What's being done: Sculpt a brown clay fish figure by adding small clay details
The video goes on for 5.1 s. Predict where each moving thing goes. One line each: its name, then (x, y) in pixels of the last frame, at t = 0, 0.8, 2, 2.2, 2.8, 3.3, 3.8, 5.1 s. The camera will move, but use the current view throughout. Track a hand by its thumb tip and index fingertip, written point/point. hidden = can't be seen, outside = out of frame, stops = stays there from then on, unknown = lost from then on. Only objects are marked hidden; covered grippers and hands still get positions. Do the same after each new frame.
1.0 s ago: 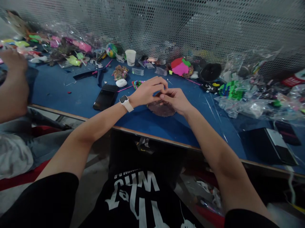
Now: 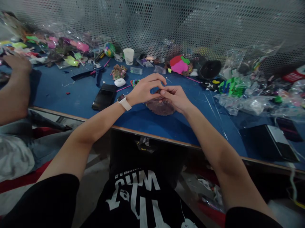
brown clay fish figure: (161, 106) (160, 106) (159, 107) (161, 106) (166, 96) (165, 93) (163, 88) (161, 91)
left hand: (165, 93)/(165, 91) (164, 94)/(164, 91) (151, 98)/(147, 102) (154, 101)/(149, 103) (160, 96)/(161, 88) (160, 99)/(161, 88) (159, 99)/(158, 89) (159, 94)/(156, 89)
right hand: (160, 91)/(157, 93) (159, 91)/(158, 94) (154, 100)/(152, 97) (156, 96)/(156, 93) (163, 91)/(163, 83) (158, 103)/(153, 102) (157, 95)/(154, 94) (162, 92)/(164, 87)

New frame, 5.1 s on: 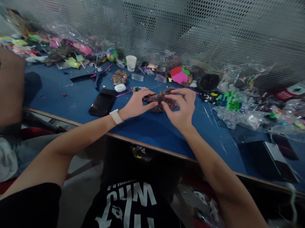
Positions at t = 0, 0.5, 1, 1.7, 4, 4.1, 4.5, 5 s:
brown clay fish figure: (161, 100) (164, 99) (163, 103) (163, 106) (165, 120) stops
multicolored clay lump: (138, 89) (138, 89) (138, 89) (138, 89) (138, 89) (138, 89) (140, 92) (146, 81)
left hand: (160, 104)/(157, 98) (155, 99)/(155, 94) (157, 95)/(147, 103) (160, 105)/(151, 105) (142, 79)/(140, 78) (145, 76)/(143, 76) (145, 91)/(142, 86) (150, 88)/(153, 81)
right hand: (163, 102)/(164, 97) (164, 103)/(170, 103) (164, 104)/(168, 105) (163, 105)/(170, 107) unknown

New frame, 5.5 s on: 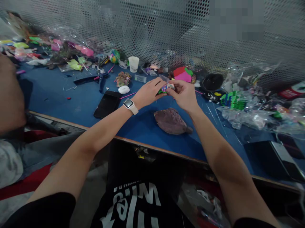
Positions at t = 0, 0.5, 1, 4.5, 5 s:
multicolored clay lump: (165, 88) (163, 89) (164, 88) (138, 94) (138, 94)
white earbud case: (124, 90) (124, 90) (124, 90) (130, 92) (129, 89)
white earbud: hidden hidden hidden (191, 65) (129, 84)
left hand: (165, 94)/(166, 86) (161, 90)/(157, 93) (156, 88)/(156, 90) (128, 94)/(129, 90) (126, 84)/(128, 85)
right hand: (165, 90)/(166, 84) (166, 90)/(163, 90) (174, 86)/(169, 85) (183, 70)/(186, 71) (127, 85)/(132, 87)

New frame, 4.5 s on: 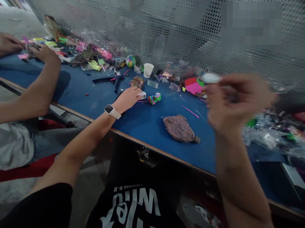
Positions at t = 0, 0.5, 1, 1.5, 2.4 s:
white earbud: (210, 78) (144, 87) (146, 91) (146, 93) hidden
left hand: (140, 96)/(141, 92) (139, 87)/(141, 88) (144, 90)/(150, 88) (145, 91)/(151, 91) (145, 90)/(149, 90)
right hand: (202, 81)/(203, 82) (142, 88)/(146, 90) (147, 92)/(147, 94) (148, 94)/(148, 95) (150, 97)/(147, 96)

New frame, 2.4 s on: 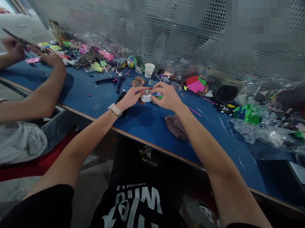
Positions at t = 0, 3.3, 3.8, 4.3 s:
white earbud case: (146, 98) (131, 89) stops
right hand: (151, 97)/(149, 96) (138, 91)/(135, 88) (159, 96)/(154, 94) (199, 100)/(197, 98)

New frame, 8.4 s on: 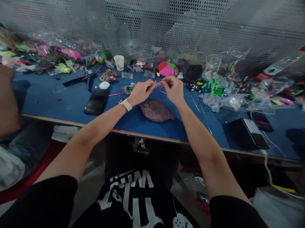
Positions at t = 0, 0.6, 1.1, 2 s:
small grayish clay piece: (159, 84) (156, 84) (152, 87) (152, 89)
left hand: (154, 87)/(155, 87) (152, 85)/(155, 85) (105, 102)/(98, 96) (104, 106)/(96, 94)
right hand: (159, 80)/(161, 82) (154, 85)/(155, 79) (153, 88)/(155, 89) (152, 90)/(154, 91)

